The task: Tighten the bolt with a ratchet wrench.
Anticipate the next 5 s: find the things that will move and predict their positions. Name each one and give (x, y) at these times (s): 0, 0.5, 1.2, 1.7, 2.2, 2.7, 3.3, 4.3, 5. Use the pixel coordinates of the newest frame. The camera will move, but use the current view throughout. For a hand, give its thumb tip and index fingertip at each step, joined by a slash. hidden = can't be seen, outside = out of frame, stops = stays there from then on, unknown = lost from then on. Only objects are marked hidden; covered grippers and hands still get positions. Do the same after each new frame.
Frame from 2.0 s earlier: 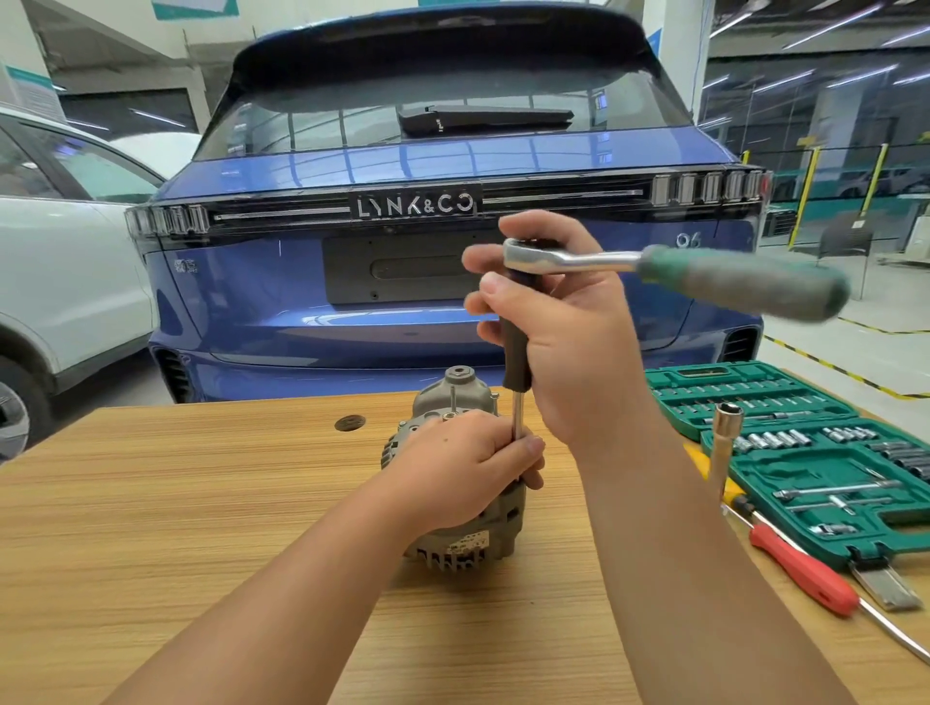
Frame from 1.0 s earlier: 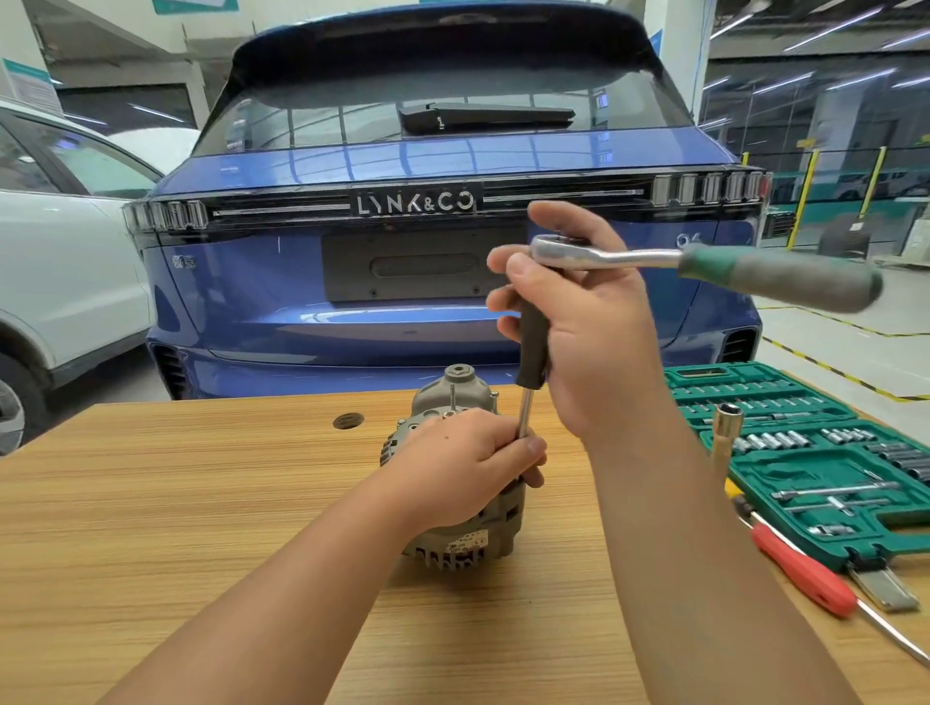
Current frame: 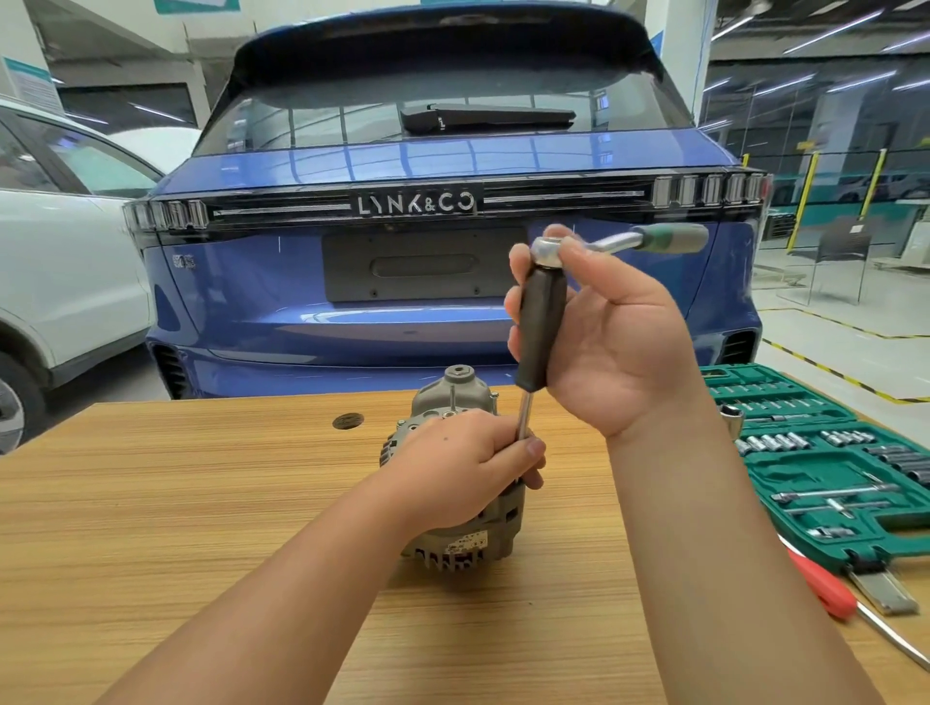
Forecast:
green-handled ratchet wrench with black extension: (549, 254) (521, 262) (541, 257) (533, 263) (563, 286) (535, 262) (562, 275) (585, 259) (536, 265)
right hand: (556, 246)/(545, 235) (544, 268)/(493, 242) (499, 290)/(512, 260) (489, 254)/(483, 267) (534, 244)/(540, 262) (515, 287)/(497, 234) (549, 251)/(545, 248) (529, 241)/(542, 256) (518, 274)/(500, 232)

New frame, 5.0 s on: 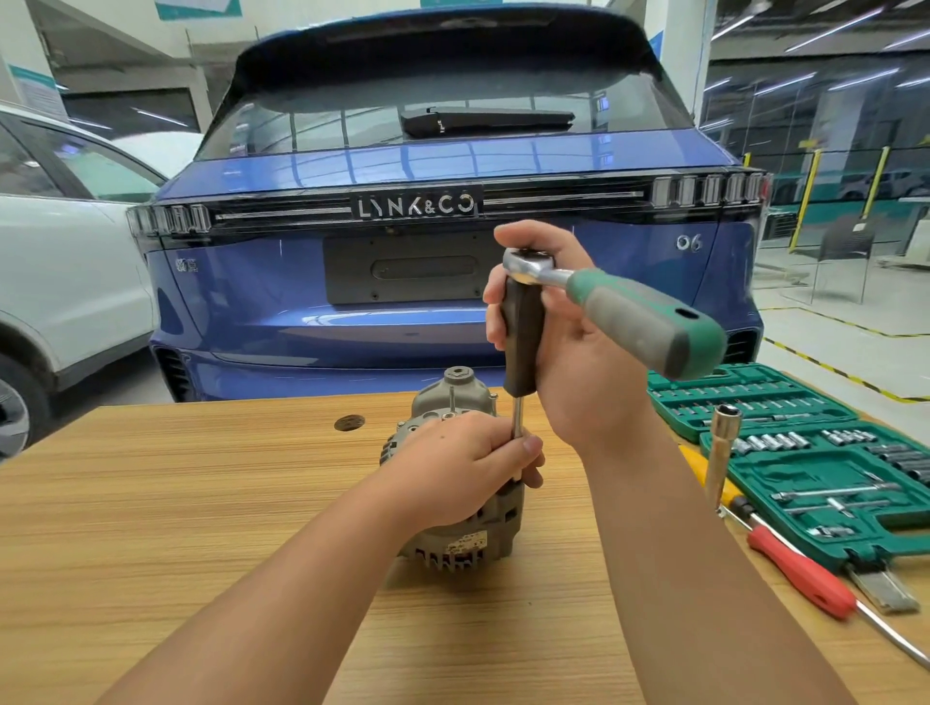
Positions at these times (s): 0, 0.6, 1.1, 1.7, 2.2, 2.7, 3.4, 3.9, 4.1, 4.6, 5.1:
green-handled ratchet wrench with black extension: (530, 267) (559, 284) (526, 266) (548, 264) (508, 270) (560, 261) (483, 274) (555, 261) (535, 269) (499, 272) (556, 268)
right hand: (513, 276)/(495, 235) (534, 256)/(538, 259) (515, 289)/(494, 245) (554, 240)/(541, 242) (521, 254)/(479, 242) (561, 236)/(530, 250) (496, 262)/(481, 255) (565, 233)/(527, 247) (528, 250)/(536, 249) (475, 276)/(473, 251) (559, 243)/(546, 252)

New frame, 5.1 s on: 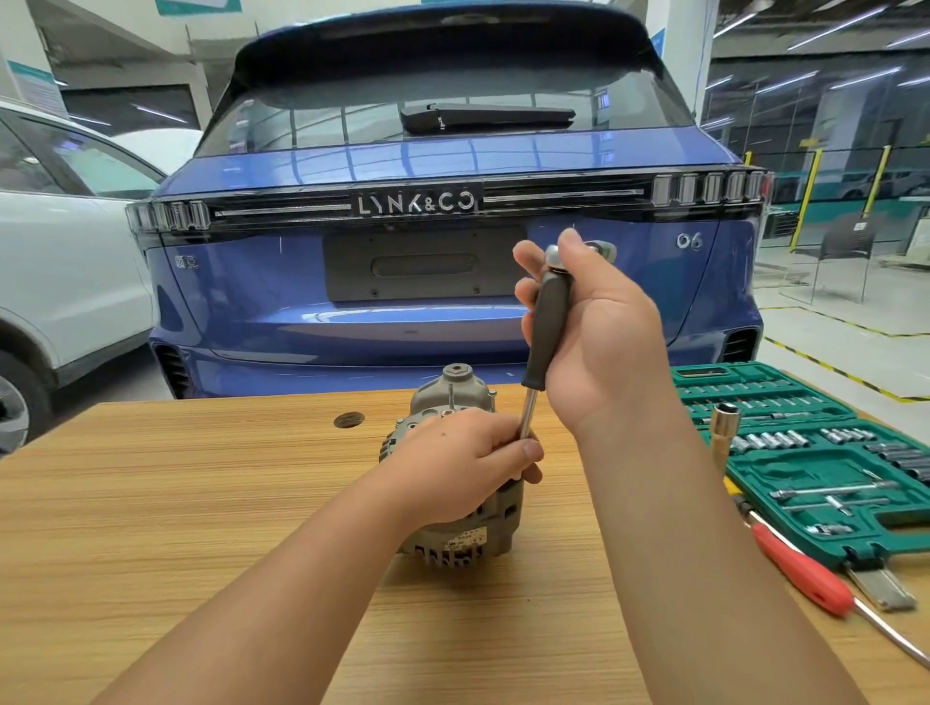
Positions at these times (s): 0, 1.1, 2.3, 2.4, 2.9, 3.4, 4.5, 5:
green-handled ratchet wrench with black extension: (557, 265) (550, 261) (495, 270) (499, 268) (515, 265) (523, 269) (536, 261) (529, 270)
left hand: (539, 436)/(539, 468) (541, 440)/(540, 471) (534, 454)/(543, 479) (535, 455)/(546, 478) (541, 454)/(542, 474) (545, 444)/(552, 475) stops
right hand: (560, 239)/(546, 249) (549, 229)/(524, 244) (516, 250)/(507, 252) (512, 249)/(521, 248) (529, 238)/(544, 244) (522, 251)/(554, 242) (558, 252)/(552, 240) (526, 236)/(503, 253)

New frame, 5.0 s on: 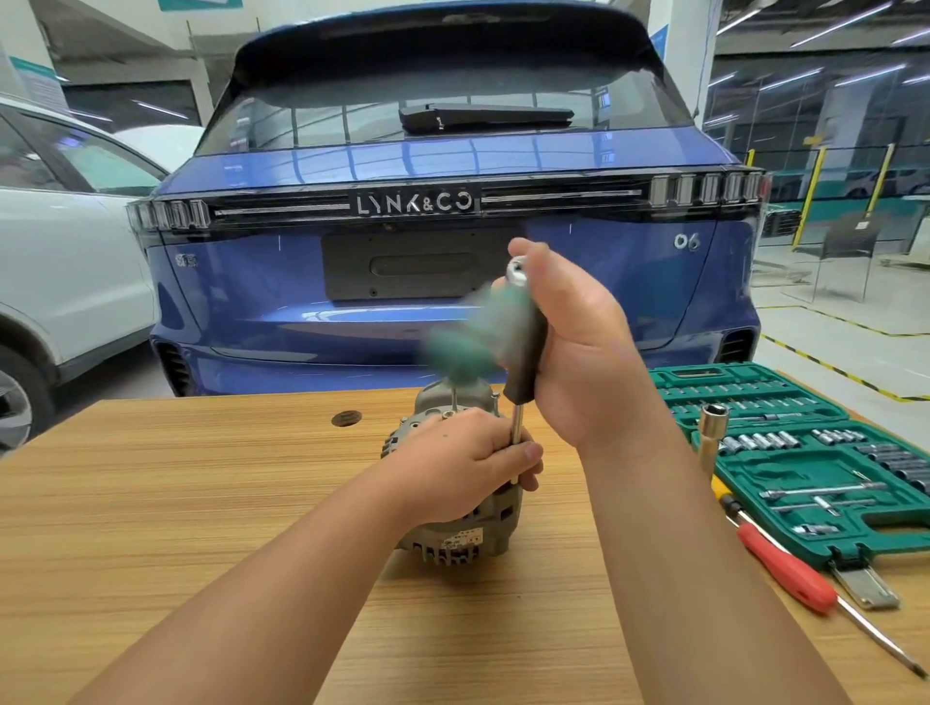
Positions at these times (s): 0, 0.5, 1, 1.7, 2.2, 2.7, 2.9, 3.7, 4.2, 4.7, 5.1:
green-handled ratchet wrench with black extension: (517, 276) (526, 269) (514, 277) (520, 277) (529, 266) (518, 278) (512, 275) (519, 277) (534, 265) (511, 279) (549, 269)
right hand: (512, 244)/(493, 259) (486, 287)/(493, 228) (512, 259)/(500, 256) (545, 264)/(490, 232) (490, 278)/(496, 266) (546, 262)/(485, 231) (518, 260)/(495, 253) (534, 272)/(493, 235) (497, 279)/(503, 270) (518, 262)/(480, 236) (494, 267)/(508, 286)

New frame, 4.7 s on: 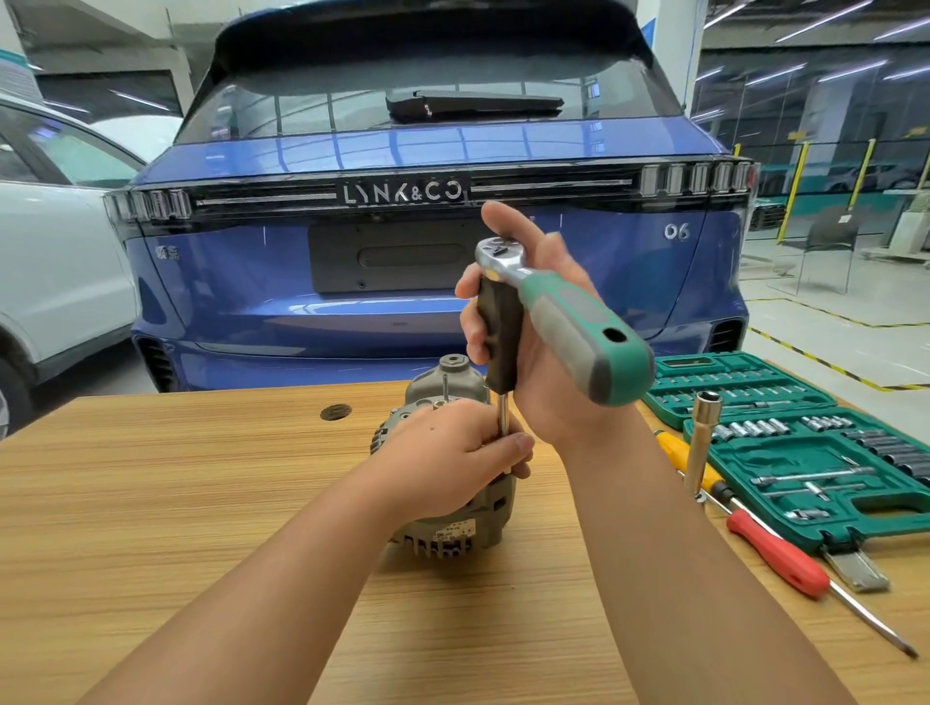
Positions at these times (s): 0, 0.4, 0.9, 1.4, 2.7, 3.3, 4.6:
green-handled ratchet wrench with black extension: (503, 260) (542, 250) (484, 266) (562, 250) (483, 260) (561, 249) (517, 252)
left hand: (525, 430)/(521, 471) (533, 432)/(529, 466) (530, 426)/(541, 455) (531, 431)/(526, 467) (527, 431)/(515, 470) (533, 432)/(522, 467) (527, 431)/(513, 474)
right hand: (510, 242)/(470, 215) (485, 248)/(499, 268) (472, 297)/(453, 220) (499, 248)/(513, 259) (462, 285)/(461, 211) (510, 246)/(517, 265) (474, 270)/(495, 222)

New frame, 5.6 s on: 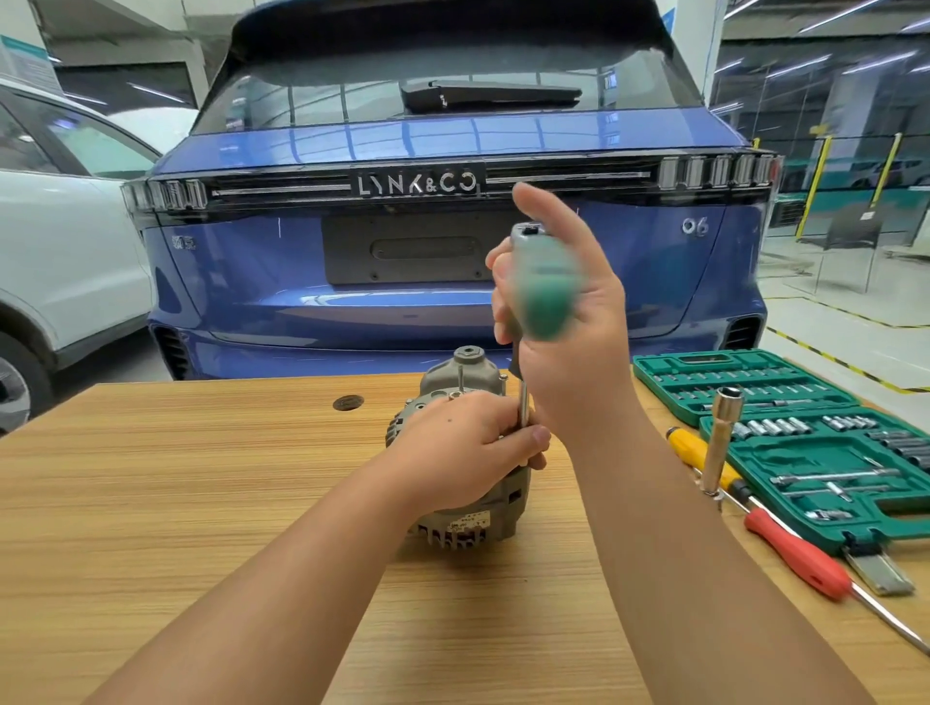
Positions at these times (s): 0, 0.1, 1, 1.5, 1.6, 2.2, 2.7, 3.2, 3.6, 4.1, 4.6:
green-handled ratchet wrench with black extension: (530, 243) (522, 242) (558, 239) (535, 243) (517, 250) (519, 243) (589, 241) (495, 253) (588, 241) (527, 244) (565, 239)
left hand: (542, 421)/(537, 461) (542, 421)/(537, 459) (545, 427)/(548, 450) (541, 429)/(544, 449) (543, 431)/(545, 452) (544, 423)/(548, 452) (551, 431)/(547, 459) (537, 439)/(539, 456) (548, 436)/(555, 456) stops
right hand: (500, 265)/(510, 185) (502, 267)/(505, 188) (510, 249)/(528, 190) (554, 221)/(516, 199) (525, 217)/(522, 222) (500, 269)/(500, 194) (535, 229)/(537, 257) (498, 277)/(473, 204) (527, 229)/(539, 257) (546, 250)/(502, 199) (512, 244)/(525, 219)

